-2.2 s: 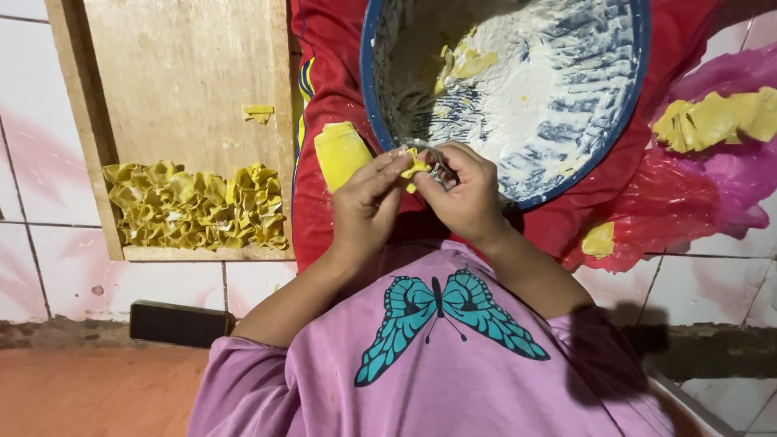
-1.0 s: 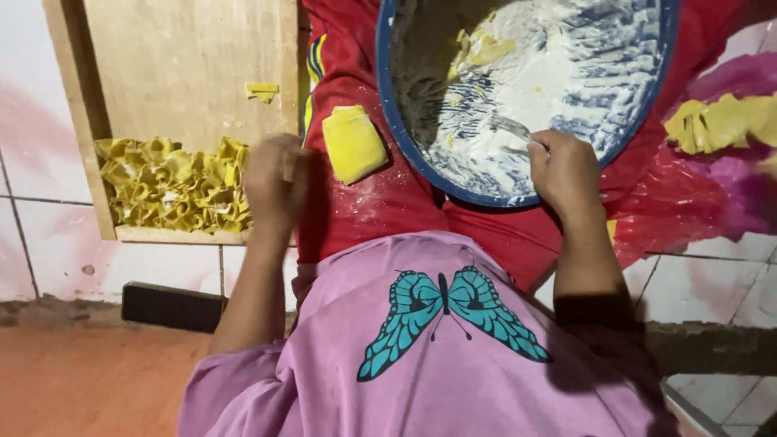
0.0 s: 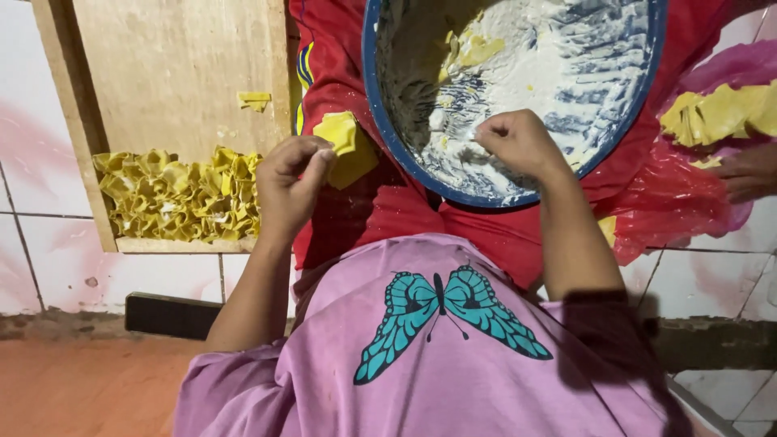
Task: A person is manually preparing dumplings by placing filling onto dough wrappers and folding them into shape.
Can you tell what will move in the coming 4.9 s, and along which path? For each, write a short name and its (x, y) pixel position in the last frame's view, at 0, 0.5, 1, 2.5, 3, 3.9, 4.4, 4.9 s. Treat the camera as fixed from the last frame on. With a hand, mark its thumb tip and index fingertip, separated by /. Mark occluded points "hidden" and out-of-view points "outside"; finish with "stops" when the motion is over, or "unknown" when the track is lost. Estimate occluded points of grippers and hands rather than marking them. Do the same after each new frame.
metal fork: (486, 146) (409, 113) (391, 131) (415, 151) (423, 143) (409, 155) (477, 127) (508, 151)
yellow dumpling wrapper: (339, 134) (385, 143) (349, 135) (382, 161) (393, 162) (391, 174) (264, 148) hidden
yellow dumpling wrapper: hidden (397, 152) (370, 142) (370, 142) (370, 142) (370, 142) (370, 142) (384, 121)
left hand: (330, 150)/(329, 155) (376, 145)/(376, 147) (327, 126)/(333, 119) (379, 163)/(388, 146) (389, 162)/(389, 147) (388, 175)/(391, 155) (263, 148)/(256, 148) (404, 160)/(391, 140)
right hand: (483, 139)/(477, 141) (391, 141)/(407, 119) (413, 149)/(402, 135) (407, 150)/(410, 150) (424, 148)/(417, 139) (402, 163)/(399, 160) (471, 149)/(469, 142) (522, 146)/(522, 155)

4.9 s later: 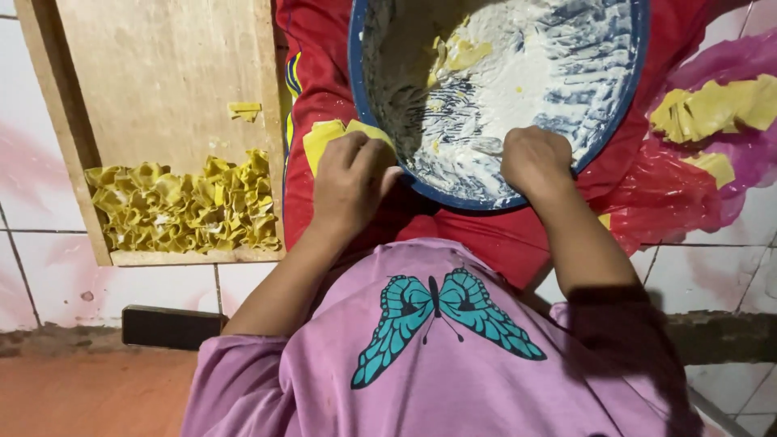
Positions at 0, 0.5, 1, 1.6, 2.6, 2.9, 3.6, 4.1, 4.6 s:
metal fork: (500, 154) (491, 155) (466, 105) (478, 91) (510, 101) (492, 121) (491, 88) (483, 110) (473, 94)
yellow dumpling wrapper: (370, 134) (389, 119) (400, 78) (411, 52) (476, 90) (479, 105) (464, 105) (469, 111) (340, 118)
left hand: (396, 167)/(383, 147) (372, 144)/(373, 143) (374, 87)/(379, 68) (364, 65)/(382, 64) (437, 95)/(452, 94) (461, 113)/(458, 94) (448, 111)/(445, 101) (462, 118)/(465, 103) (339, 124)/(333, 108)
right hand: (514, 149)/(515, 158) (497, 157)/(498, 160) (488, 121)/(471, 112) (492, 111)/(481, 94) (469, 104)/(474, 97) (462, 112)/(462, 108) (480, 103)/(468, 100) (462, 117)/(468, 108) (469, 97)/(467, 93)

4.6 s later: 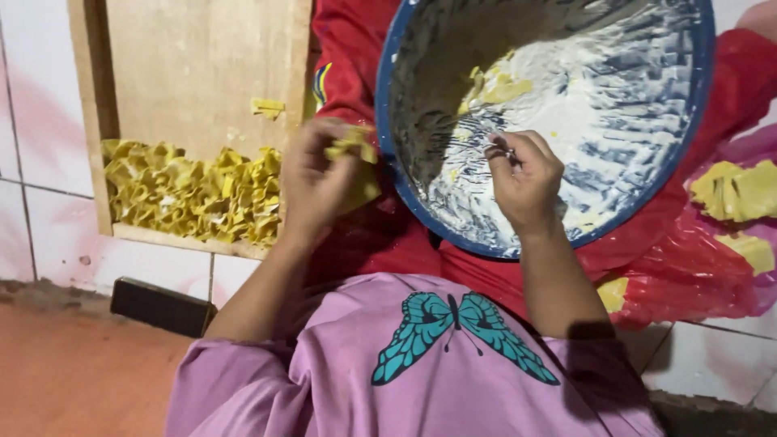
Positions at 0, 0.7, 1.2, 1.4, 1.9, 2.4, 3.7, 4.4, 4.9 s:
metal fork: (495, 141) (471, 127) (524, 134) (547, 134) (515, 133) (463, 158) (506, 168) (512, 159) (464, 198)
yellow dumpling wrapper: (350, 147) (261, 157) hidden hidden hidden hidden hidden hidden hidden
yellow dumpling wrapper: (346, 177) (346, 177) (354, 169) (354, 169) (335, 160) (424, 145) (384, 147) (424, 176) (441, 180)
left hand: (350, 150)/(345, 134) (268, 147)/(265, 133) (366, 197)/(368, 196) (367, 194)/(364, 195) (294, 140)/(304, 151) (400, 122)/(424, 112) (353, 120)/(369, 144) (396, 140)/(420, 155) (421, 164)/(436, 196)
right hand: (491, 143)/(490, 138) (479, 141)/(478, 136) (544, 144)/(540, 144) (559, 148)/(559, 151) (529, 137)/(523, 138) (482, 179)/(473, 165) (515, 164)/(507, 162) (525, 168)/(518, 164) (447, 198)/(449, 180)

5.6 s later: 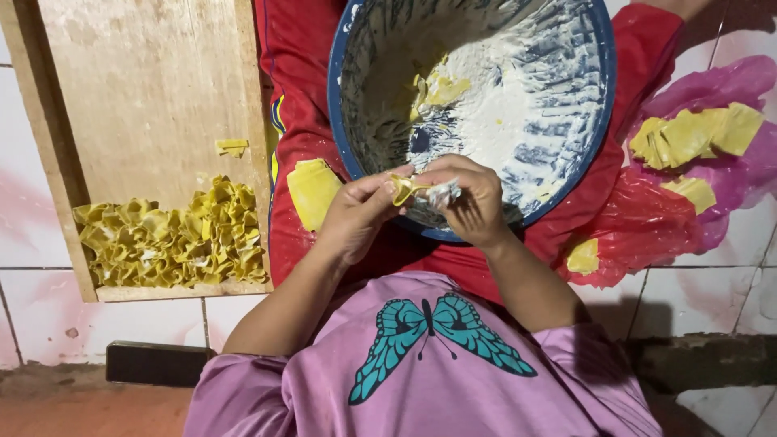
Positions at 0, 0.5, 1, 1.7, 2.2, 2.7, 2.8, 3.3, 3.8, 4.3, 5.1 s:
metal fork: (443, 191) (406, 199) (443, 154) (432, 170) (442, 153) (448, 154) (458, 146) (501, 125) (500, 122) (449, 121) (429, 149)
yellow dumpling wrapper: (404, 188) (395, 186) (409, 189) (412, 189) (256, 183) (200, 179) (208, 184) stops
yellow dumpling wrapper: (312, 192) (312, 192) (312, 192) (312, 192) (312, 192) (312, 192) (312, 192) (317, 186) (322, 188) (334, 188) (404, 180)
left hand: (396, 185)/(407, 173) (398, 189)/(401, 174) (399, 191)/(399, 179) (408, 197)/(413, 172) (268, 186)/(259, 169) (202, 185)/(195, 187) (209, 193)/(200, 196) (336, 216)/(339, 208) (337, 216)/(334, 212) (317, 184)/(322, 183) (404, 200)/(398, 190)
right hand: (414, 193)/(415, 181) (399, 195)/(400, 181) (437, 171)/(429, 178) (418, 185)/(422, 191) (441, 171)/(445, 163) (450, 166)/(450, 155) (471, 155)/(463, 146) (516, 137)/(517, 138) (513, 130)/(512, 130) (463, 146)/(458, 139) (406, 185)/(414, 186)

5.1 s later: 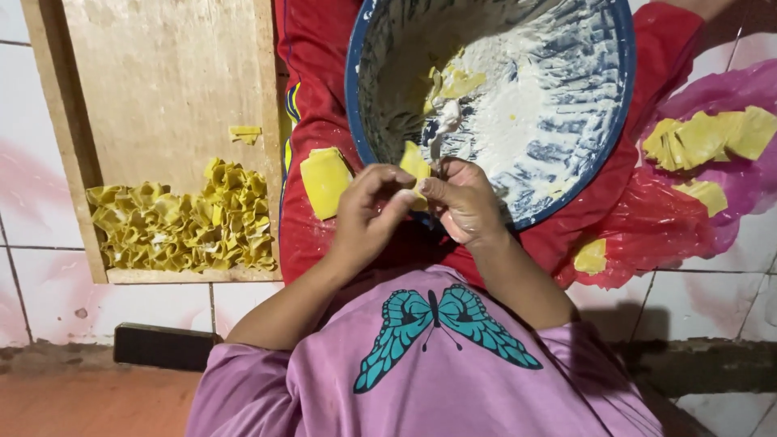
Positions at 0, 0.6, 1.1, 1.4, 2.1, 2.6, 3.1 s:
metal fork: (439, 143) (411, 151) (401, 151) (415, 152) (430, 170) (466, 147) (427, 186)
yellow dumpling wrapper: (415, 172) (383, 178) (275, 165) (349, 150) (383, 160) (384, 153) (416, 164)
yellow dumpling wrapper: hidden (390, 184) (363, 172) (375, 179) stops
left hand: (413, 193)/(408, 183) (363, 181)/(364, 186) (225, 166)/(256, 149) (329, 145)/(333, 141) (358, 136)/(373, 155) (354, 125)/(372, 147) (405, 156)/(430, 175)
right hand: (415, 178)/(423, 181) (401, 177)/(408, 185) (399, 173)/(402, 178) (432, 176)/(419, 158) (456, 181)/(443, 172) (487, 165)/(475, 163) (432, 176)/(431, 166)

